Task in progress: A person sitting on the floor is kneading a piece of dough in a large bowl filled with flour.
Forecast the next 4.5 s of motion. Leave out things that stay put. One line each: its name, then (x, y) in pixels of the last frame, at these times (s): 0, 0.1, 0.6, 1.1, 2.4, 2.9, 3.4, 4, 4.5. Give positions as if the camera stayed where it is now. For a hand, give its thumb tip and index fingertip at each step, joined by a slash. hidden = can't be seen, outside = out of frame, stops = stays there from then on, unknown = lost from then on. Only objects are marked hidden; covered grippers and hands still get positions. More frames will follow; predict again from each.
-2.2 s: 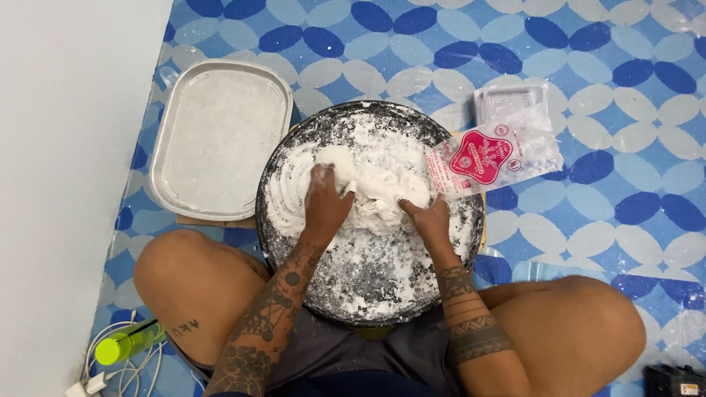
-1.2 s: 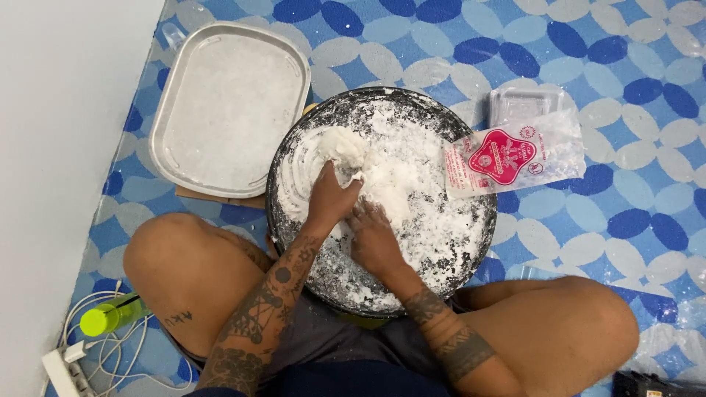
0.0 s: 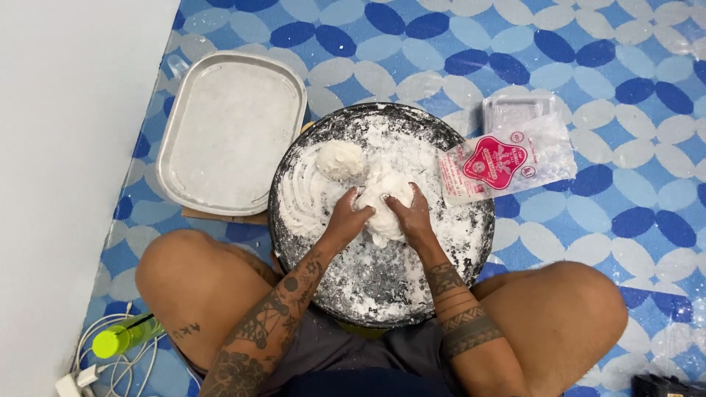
large lump of white dough: (385, 205) (385, 205) (379, 204) (380, 218) (381, 225) (385, 222) (390, 222) (383, 220) (394, 224)
left hand: (372, 213)/(365, 197) (377, 215)/(362, 191) (371, 234)/(364, 196) (357, 230)/(371, 210) (380, 241)/(374, 221) (379, 236)/(361, 202) (388, 224)/(371, 192) (374, 183)/(364, 196) (382, 249)/(376, 195)
right hand: (390, 200)/(401, 194) (391, 200)/(403, 192) (380, 237)/(386, 197) (376, 244)/(388, 201) (391, 226)/(394, 206) (404, 207)/(401, 203) (400, 213)/(411, 193) (403, 193)/(402, 206) (443, 179)/(447, 182)

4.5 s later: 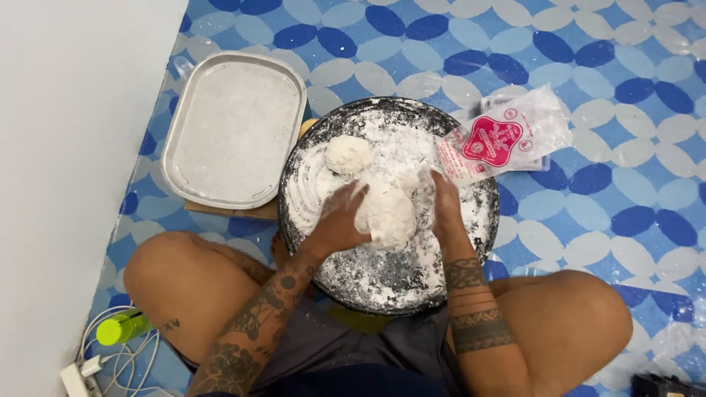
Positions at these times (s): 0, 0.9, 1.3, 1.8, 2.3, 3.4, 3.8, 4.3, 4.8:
large lump of white dough: (386, 214) (378, 196) (380, 199) (369, 207) (367, 202) (378, 194) (385, 215) (375, 218) (389, 201)
left hand: (374, 238)/(369, 186) (372, 210)/(369, 194) (378, 216)/(351, 193) (366, 226)/(361, 195) (347, 238)/(341, 183) (374, 198)/(366, 180) (392, 229)/(369, 194) (392, 237)/(370, 212) (368, 222)/(373, 196)
right hand: (434, 171)/(440, 176) (383, 207)/(394, 181) (388, 217)/(403, 195) (368, 237)/(386, 188) (373, 218)/(387, 194) (408, 200)/(399, 173) (392, 189)/(404, 192) (370, 206)/(393, 199) (369, 230)/(403, 182)

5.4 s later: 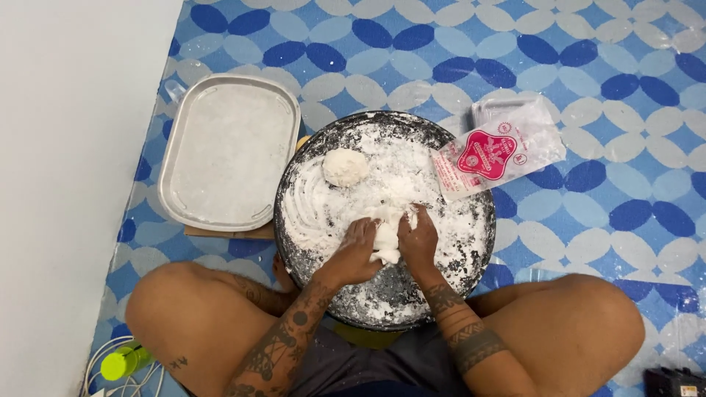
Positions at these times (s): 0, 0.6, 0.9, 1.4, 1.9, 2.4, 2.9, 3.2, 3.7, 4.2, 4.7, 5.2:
large lump of white dough: (387, 237) (389, 215) (380, 220) (380, 217) (385, 208) (383, 212) (395, 211) (380, 215) (377, 207) (384, 204) (373, 208) (372, 203)
left hand: (382, 267)/(378, 228) (387, 224)/(377, 218) (381, 207)/(370, 212) (378, 222)/(375, 203) (383, 224)/(374, 194) (398, 257)/(382, 211) (392, 234)/(378, 203) (382, 219)/(375, 203) (393, 237)/(368, 201) (371, 202)/(362, 196) (371, 203)/(364, 203) (385, 235)/(358, 195)
right hand: (405, 218)/(409, 207) (390, 225)/(399, 200) (377, 235)/(386, 207) (380, 198)/(386, 200) (381, 227)/(390, 189) (386, 222)/(395, 194) (401, 224)/(419, 191) (377, 257)/(392, 205) (390, 227)/(390, 198) (386, 230)/(397, 195) (377, 244)/(382, 197) (377, 223)/(383, 188)

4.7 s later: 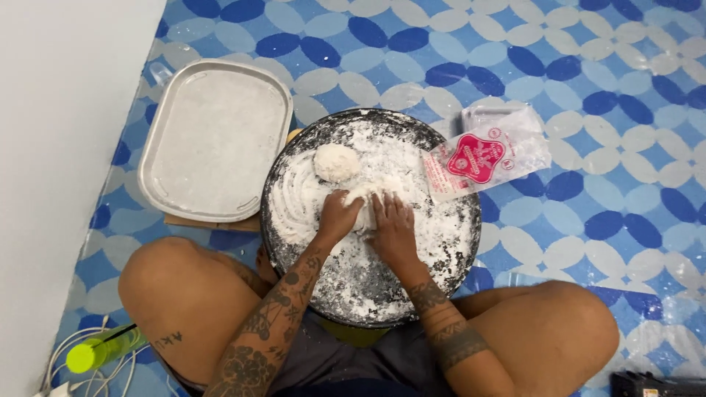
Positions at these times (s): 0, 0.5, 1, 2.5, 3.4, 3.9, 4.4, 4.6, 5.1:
large lump of white dough: (364, 207) (363, 202) (368, 207) (376, 203) (380, 211) (379, 211) (379, 206) (375, 201) (381, 205)
left hand: (362, 202)/(355, 201) (376, 234)/(350, 193) (358, 219)/(351, 195) (370, 213)/(342, 201) (373, 238)/(355, 204) (374, 234)/(363, 186) (385, 241)/(365, 190) (381, 235)/(360, 193) (379, 226)/(367, 198)
right hand: (366, 243)/(373, 196) (366, 223)/(374, 187) (362, 254)/(376, 201) (376, 226)/(400, 192) (382, 225)/(402, 213) (376, 240)/(395, 213) (379, 210)/(394, 196) (372, 203)/(392, 190) (381, 199)/(392, 191)

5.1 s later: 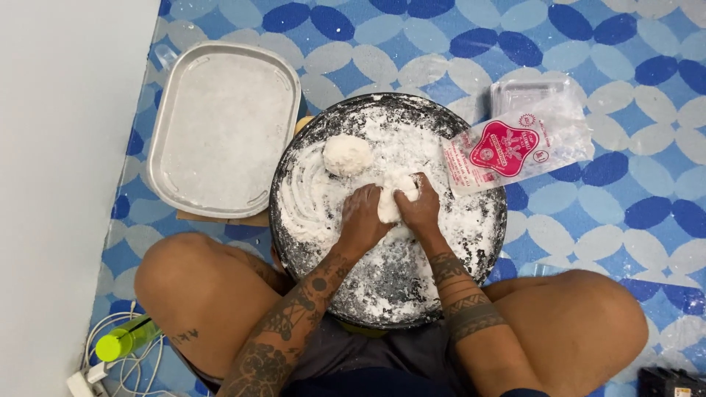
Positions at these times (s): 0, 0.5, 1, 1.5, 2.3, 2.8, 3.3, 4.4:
large lump of white dough: (395, 198) (391, 207) (394, 211) (399, 212) (386, 214) (397, 215) (390, 214) (398, 208)
left hand: (393, 222)/(380, 192) (386, 224)/(379, 197) (391, 247)/(382, 194) (390, 214)/(394, 198) (394, 206)/(394, 191) (389, 195)/(391, 185) (388, 208)/(386, 193) (383, 220)/(390, 203)
right hand: (396, 192)/(407, 182) (382, 227)/(399, 189) (398, 230)/(410, 201) (400, 244)/(410, 205) (403, 222)/(406, 210) (401, 246)/(413, 203) (405, 218)/(413, 200) (399, 223)/(415, 189)

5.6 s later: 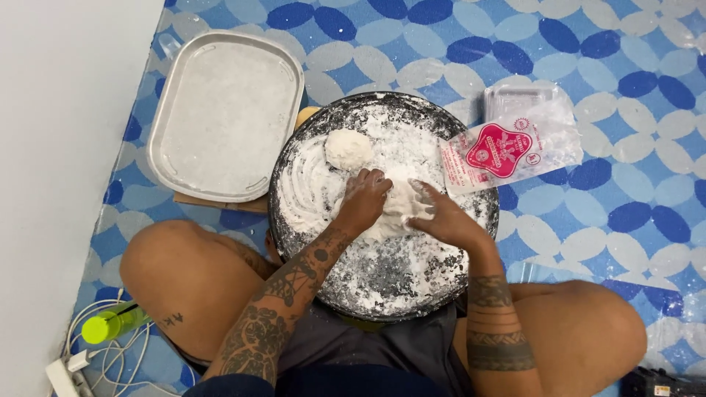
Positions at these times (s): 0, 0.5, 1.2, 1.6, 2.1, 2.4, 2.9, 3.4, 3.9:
large lump of white dough: (394, 210) (394, 209) (393, 212) (393, 211) (380, 214) (389, 213) (387, 209) (397, 209) (387, 205)
left hand: (381, 195)/(386, 192) (384, 205)/(386, 201) (386, 202)/(387, 187) (382, 205)/(389, 203) (374, 200)/(376, 186) (385, 188)/(388, 183) (374, 197)/(376, 196) (372, 219)/(372, 214) (373, 219)/(382, 169)
right hand: (406, 223)/(415, 184) (390, 192)/(421, 196) (411, 206)/(425, 196) (400, 216)/(406, 190) (399, 211)/(404, 195) (401, 227)/(404, 203) (395, 228)/(397, 207) (415, 214)/(433, 187) (390, 218)/(400, 186)

